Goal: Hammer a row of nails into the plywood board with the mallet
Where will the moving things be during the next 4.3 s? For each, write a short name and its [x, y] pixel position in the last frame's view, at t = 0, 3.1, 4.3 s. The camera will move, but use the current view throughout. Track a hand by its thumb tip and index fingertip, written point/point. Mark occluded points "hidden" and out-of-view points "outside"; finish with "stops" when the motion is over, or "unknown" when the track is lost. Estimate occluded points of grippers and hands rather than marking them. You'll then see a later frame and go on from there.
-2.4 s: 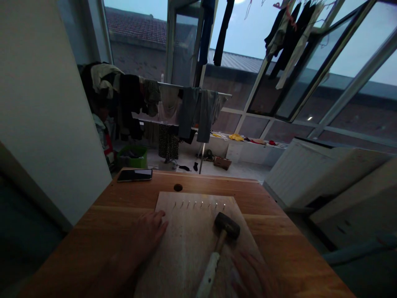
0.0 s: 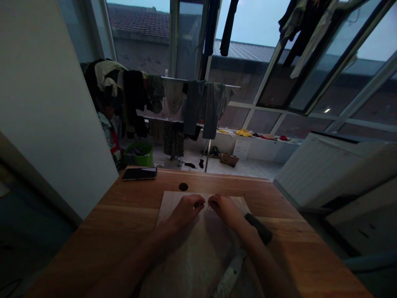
mallet with wooden handle: [242, 252] [269, 249] [260, 238]
left hand: [202, 207]/[206, 206] [234, 246]/[238, 241] [242, 206]/[242, 206]
right hand: [210, 203]/[205, 206] [267, 251]/[261, 240] [258, 253]/[255, 238]

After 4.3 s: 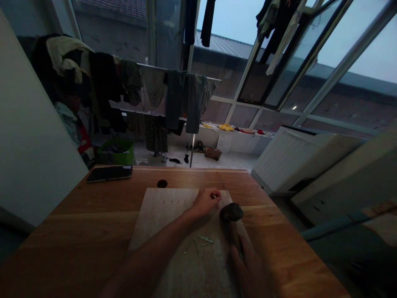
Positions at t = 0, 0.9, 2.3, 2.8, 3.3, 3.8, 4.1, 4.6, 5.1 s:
mallet with wooden handle: [234, 229] hidden [240, 225] [239, 226] [238, 225] [222, 207] [220, 210] [232, 230] [232, 229]
left hand: [220, 198]/[221, 199] [217, 203]/[222, 198] [211, 246]/[208, 243] [211, 199]/[215, 198] [210, 201]/[212, 202] [209, 202]/[213, 196] [209, 203]/[213, 197] [209, 232]/[210, 230] [209, 237]/[211, 239]

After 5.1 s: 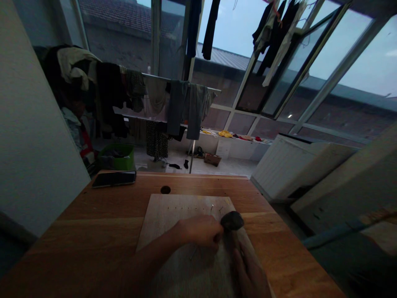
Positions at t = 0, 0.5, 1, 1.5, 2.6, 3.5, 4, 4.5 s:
mallet with wooden handle: [235, 236] [236, 236] [235, 236] [218, 215] [228, 235] [229, 235] [227, 234] hidden
left hand: [213, 245]/[215, 246] [203, 206]/[206, 206] [202, 210]/[206, 208] [203, 210]/[209, 202] [201, 241]/[202, 238] [190, 208]/[192, 210] [197, 209]/[199, 209] [197, 209]/[198, 211]
right hand: [236, 252]/[233, 240] [236, 252]/[233, 243] [235, 252]/[232, 243] [218, 227]/[216, 217] [229, 271]/[225, 254] [228, 271]/[226, 254] [227, 256]/[226, 245] unknown

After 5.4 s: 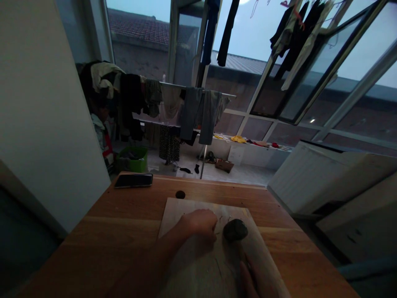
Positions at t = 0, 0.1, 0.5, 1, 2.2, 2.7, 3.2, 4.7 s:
mallet with wooden handle: hidden hidden [238, 247] hidden [238, 243] [248, 251] hidden [215, 224]
steel nail: [215, 233] [215, 233] [200, 207] [204, 209] [204, 216] stops
left hand: [210, 241]/[209, 235] [210, 243]/[210, 236] [198, 217]/[201, 214] [200, 215]/[203, 217] [207, 222]/[206, 210] [226, 266]/[226, 265] [194, 214]/[196, 216] [195, 215]/[197, 216]

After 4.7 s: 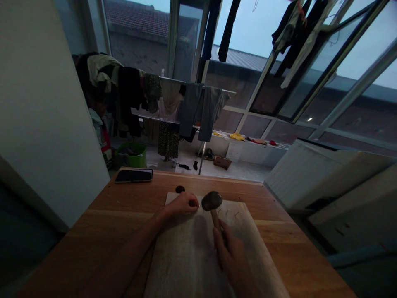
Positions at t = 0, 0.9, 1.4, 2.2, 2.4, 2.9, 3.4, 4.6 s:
mallet with wooden handle: [215, 217] [237, 242] [236, 241] [238, 241] [238, 240] [234, 240] [212, 216] [226, 237]
left hand: [195, 209]/[196, 210] [218, 256]/[221, 250] [222, 255]/[221, 255] [187, 207]/[188, 210] [187, 207]/[187, 211] [189, 208]/[191, 208] [191, 209]/[191, 207] [211, 261]/[205, 251]
right hand: [215, 228]/[211, 222] [238, 260]/[235, 248] [238, 257]/[235, 249] [238, 257]/[236, 248] [238, 257]/[235, 249] [236, 252]/[232, 245] [212, 227]/[209, 221] [228, 251]/[223, 241]

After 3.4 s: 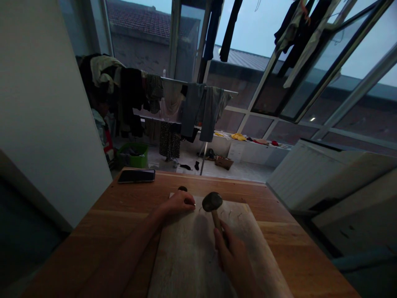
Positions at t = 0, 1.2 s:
mallet with wooden handle: [215, 217] [229, 238]
left hand: [194, 209]/[194, 208] [215, 262]/[208, 252]
right hand: [216, 228]/[212, 222] [232, 252]/[226, 242]

